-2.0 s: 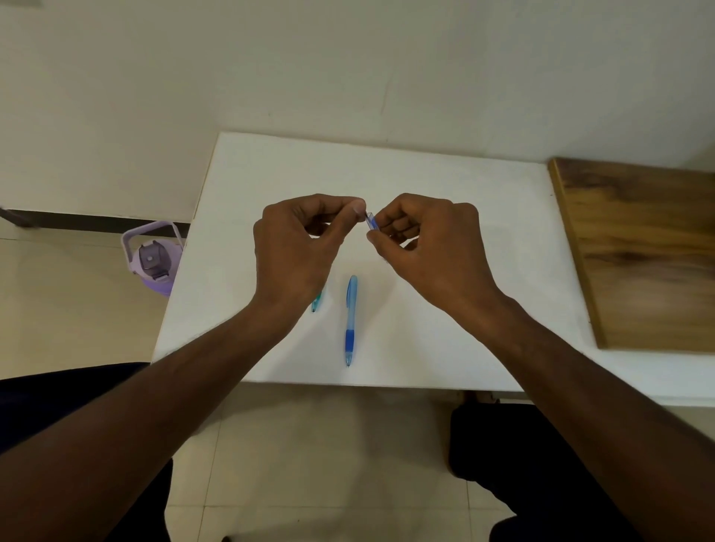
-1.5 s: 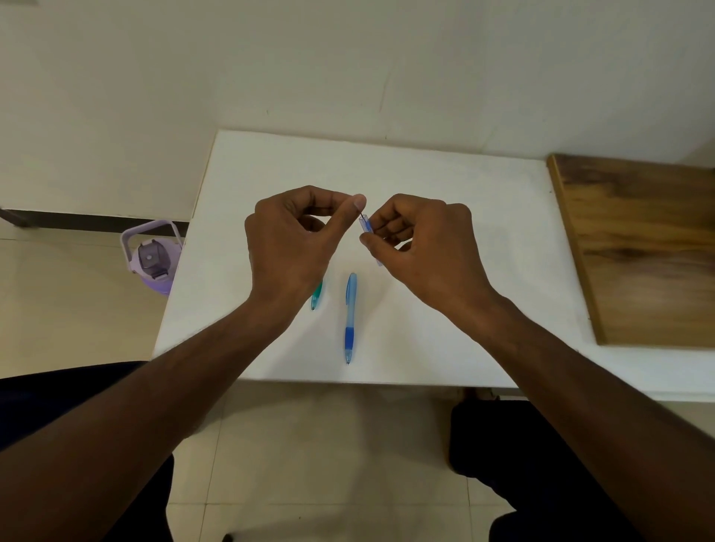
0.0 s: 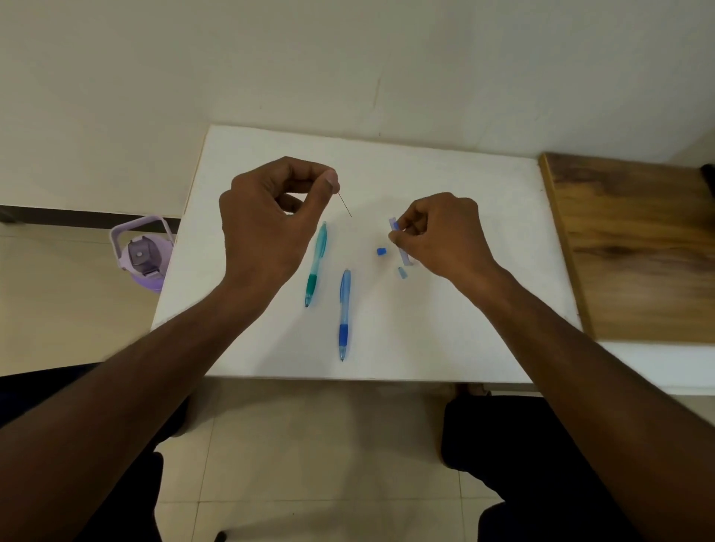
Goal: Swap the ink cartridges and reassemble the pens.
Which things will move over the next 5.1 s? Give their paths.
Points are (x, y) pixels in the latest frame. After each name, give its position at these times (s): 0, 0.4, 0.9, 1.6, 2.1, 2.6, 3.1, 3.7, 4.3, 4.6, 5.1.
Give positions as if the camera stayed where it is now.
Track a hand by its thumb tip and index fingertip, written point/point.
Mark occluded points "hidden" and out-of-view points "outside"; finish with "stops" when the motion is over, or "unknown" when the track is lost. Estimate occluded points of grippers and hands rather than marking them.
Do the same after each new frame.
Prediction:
blue mechanical pencil: (344, 314) (344, 314) (344, 314) (344, 314) (363, 270) (364, 242) (364, 242) (358, 235) (352, 237) (351, 232) (351, 226)
blue lead refill tube: (400, 241) (415, 260) (424, 299) stops
thin pencil lead: (344, 203) (357, 250) (371, 262) (386, 255) (391, 226) (394, 203) (391, 205) hidden hidden hidden hidden
tiny pencil eraser: (410, 263) (410, 263) (410, 263) (410, 263) (410, 263) (410, 263) (410, 263) (410, 263) (392, 225) (381, 201) (381, 201)
left hand: (326, 167)/(324, 171) (354, 218)/(350, 224) (369, 230)/(365, 236) (365, 265)/(329, 274) (375, 269)/(361, 267) (374, 244)/(372, 216) (373, 244)/(372, 217) (361, 224)/(356, 201) (357, 228)/(352, 209) (356, 230)/(360, 213) (355, 222)/(363, 207)
right hand: (391, 230)/(401, 233) (404, 253)/(422, 247) (397, 254)/(404, 251) (380, 240)/(387, 226) (395, 200)/(396, 207) (406, 178)/(406, 189) (400, 186)/(402, 194) (416, 233)/(417, 236) (405, 256)/(409, 252) (391, 200)/(389, 192) (392, 201)/(387, 198)

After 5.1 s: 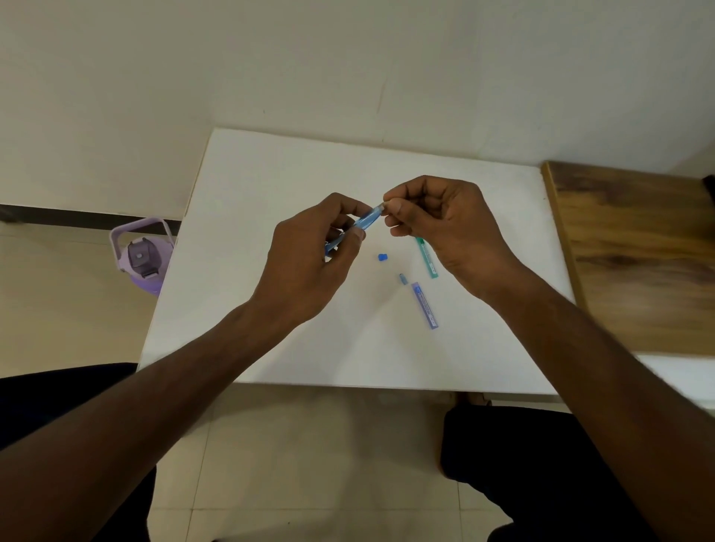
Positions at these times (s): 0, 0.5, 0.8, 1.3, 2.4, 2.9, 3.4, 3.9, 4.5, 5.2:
blue mechanical pencil: (353, 230) (353, 228) (357, 234) (337, 223) (349, 233) (352, 239) (345, 281) (352, 292) stops
blue lead refill tube: (426, 305) (426, 305) (426, 305) (426, 305) (426, 305) (426, 305) (426, 305) (423, 291) (430, 264) (386, 257)
small blue refill tube cap: (382, 257) (382, 257) (382, 257) (382, 257) (382, 257) (382, 257) (382, 257) (382, 257) (373, 252) (360, 244)
tiny pencil eraser: (384, 206) (387, 206) (385, 222) hidden hidden hidden hidden hidden hidden hidden
translucent blue pencil end cap: (402, 278) (402, 278) (402, 278) (402, 278) (379, 212) (379, 223) (354, 234) (366, 250) hidden hidden
left hand: (358, 226)/(365, 212) (359, 225)/(367, 211) (358, 232)/(369, 222) (341, 220)/(345, 209) (354, 231)/(360, 220) (358, 237)/(367, 227) (356, 261)/(345, 254) (368, 268)/(352, 248) (402, 247)/(394, 242) (363, 247)/(349, 240)
right hand: (395, 206)/(390, 203) (397, 206)/(390, 206) (393, 220)/(391, 220) (397, 267)/(407, 264) (389, 209)/(384, 201) (388, 220)/(381, 215) (403, 250)/(421, 254) (407, 282)/(425, 288) (416, 263)/(436, 267) (367, 256)/(378, 251)

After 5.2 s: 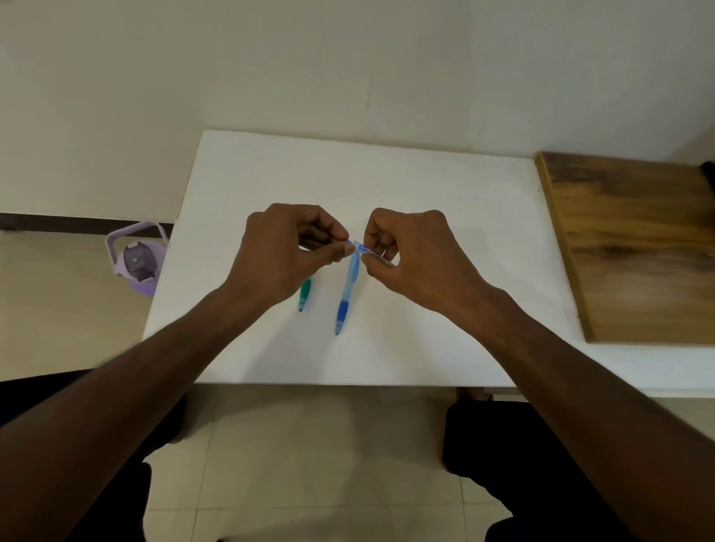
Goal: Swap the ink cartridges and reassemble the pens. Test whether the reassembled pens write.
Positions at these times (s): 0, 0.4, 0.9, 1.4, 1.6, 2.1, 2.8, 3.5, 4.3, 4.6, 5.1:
blue mechanical pencil: (347, 291) (347, 291) (347, 291) (347, 291) (347, 291) (346, 290) (390, 220) (406, 167) (414, 176) stops
blue lead refill tube: (378, 255) (371, 255) (385, 252) (445, 222) (445, 231) (437, 250) hidden hidden hidden hidden hidden
small blue refill tube cap: (351, 242) (348, 255) (358, 249) (431, 211) (436, 223) (424, 231) hidden hidden hidden hidden hidden
translucent blue pencil end cap: hidden hidden hidden (358, 247) (358, 247) (353, 248) (425, 169) hidden hidden hidden hidden
left hand: (354, 245)/(341, 238) (343, 254)/(342, 249) (348, 247)/(346, 236) (332, 243)/(317, 228) (316, 268)/(285, 260) (325, 275)/(293, 275) (330, 281)/(295, 280) (327, 284)/(313, 242) (322, 320)/(314, 237) stops
right hand: (359, 254)/(370, 248) (355, 256)/(358, 251) (364, 252)/(364, 246) (433, 220)/(442, 215) (435, 231)/(449, 225) (325, 274)/(362, 262) (425, 148)/(399, 210) (441, 84)/(441, 156) (441, 106)/(441, 166) stops

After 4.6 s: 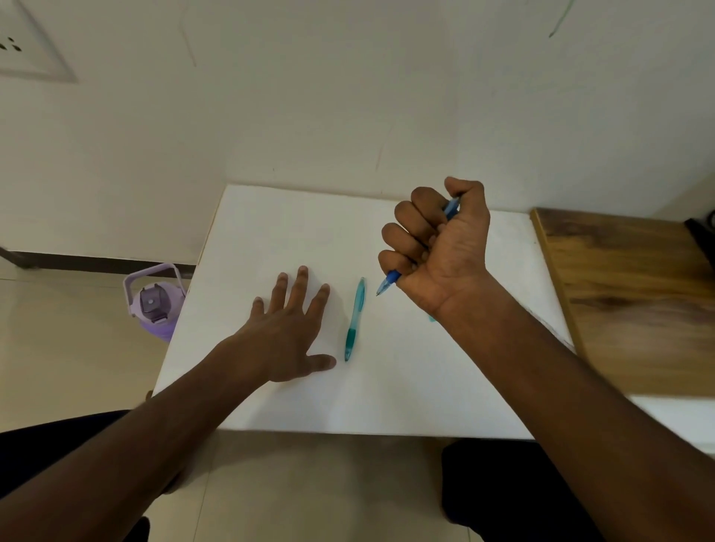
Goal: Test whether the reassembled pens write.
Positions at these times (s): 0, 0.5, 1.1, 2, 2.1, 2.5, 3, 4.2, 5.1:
blue mechanical pencil: (420, 244) (419, 245) (419, 246) (409, 249) (411, 248) (410, 248) (408, 249) (416, 243) (441, 242)
left hand: (331, 365)/(325, 284) (331, 366)/(324, 286) (331, 365)/(325, 285) (332, 366)/(325, 286) (332, 366)/(325, 286) (332, 366)/(325, 286) (332, 365)/(326, 285) (333, 366)/(326, 285) (306, 249)/(384, 277)
right hand: (442, 184)/(444, 232) (443, 184)/(442, 235) (437, 186)/(440, 234) (422, 180)/(424, 238) (422, 178)/(425, 238) (421, 177)/(422, 240) (419, 179)/(422, 240) (452, 171)/(433, 237) (469, 200)/(458, 222)

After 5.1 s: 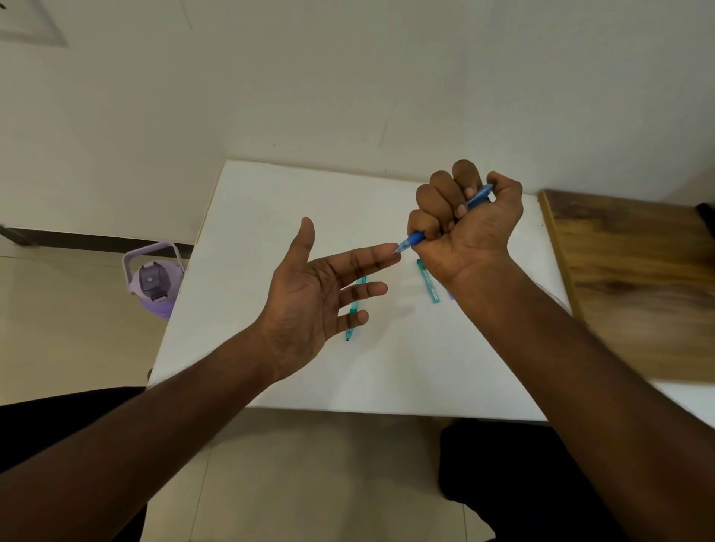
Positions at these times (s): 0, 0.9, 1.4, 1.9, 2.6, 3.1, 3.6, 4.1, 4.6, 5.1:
blue mechanical pencil: (447, 218) (406, 285) (389, 298) stops
green mechanical pencil: (355, 304) (355, 304) (355, 304) (354, 297) (354, 210) (387, 225) (394, 227) (401, 221) (389, 225) (387, 226)
translucent blue pencil end cap: hidden (395, 243) (388, 257) (389, 258) hidden hidden hidden hidden hidden hidden
left hand: (307, 224)/(387, 255) (310, 225)/(335, 243) (339, 288)/(320, 294) (358, 310)/(328, 312) (348, 251)/(339, 254) (366, 277)/(361, 272) (370, 281)/(365, 270) (359, 341)/(335, 266) stops
right hand: (477, 175)/(465, 198) (385, 249)/(401, 264) (373, 268)/(395, 272) (371, 261)/(401, 270) (343, 177)/(320, 187) (388, 164)/(369, 174) (403, 169)/(383, 177) (413, 154)/(389, 168) (389, 158)/(367, 178) (395, 156)/(360, 182)

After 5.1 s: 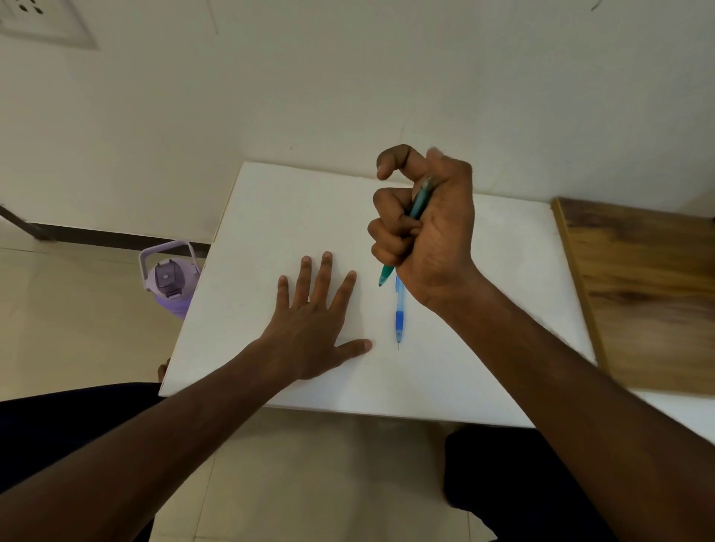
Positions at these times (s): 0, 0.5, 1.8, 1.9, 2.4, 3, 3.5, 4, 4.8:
green mechanical pencil: (407, 230) (405, 233) (399, 238) (399, 238) (395, 239) (394, 243) (399, 238) (401, 236) (406, 236)
right hand: (416, 162)/(382, 187) (419, 174)/(384, 185) (403, 168)/(369, 177) (403, 167)/(371, 180) (398, 171)/(367, 180) (394, 167)/(364, 176) (404, 175)/(376, 179) (407, 171)/(384, 172) (421, 168)/(404, 166)

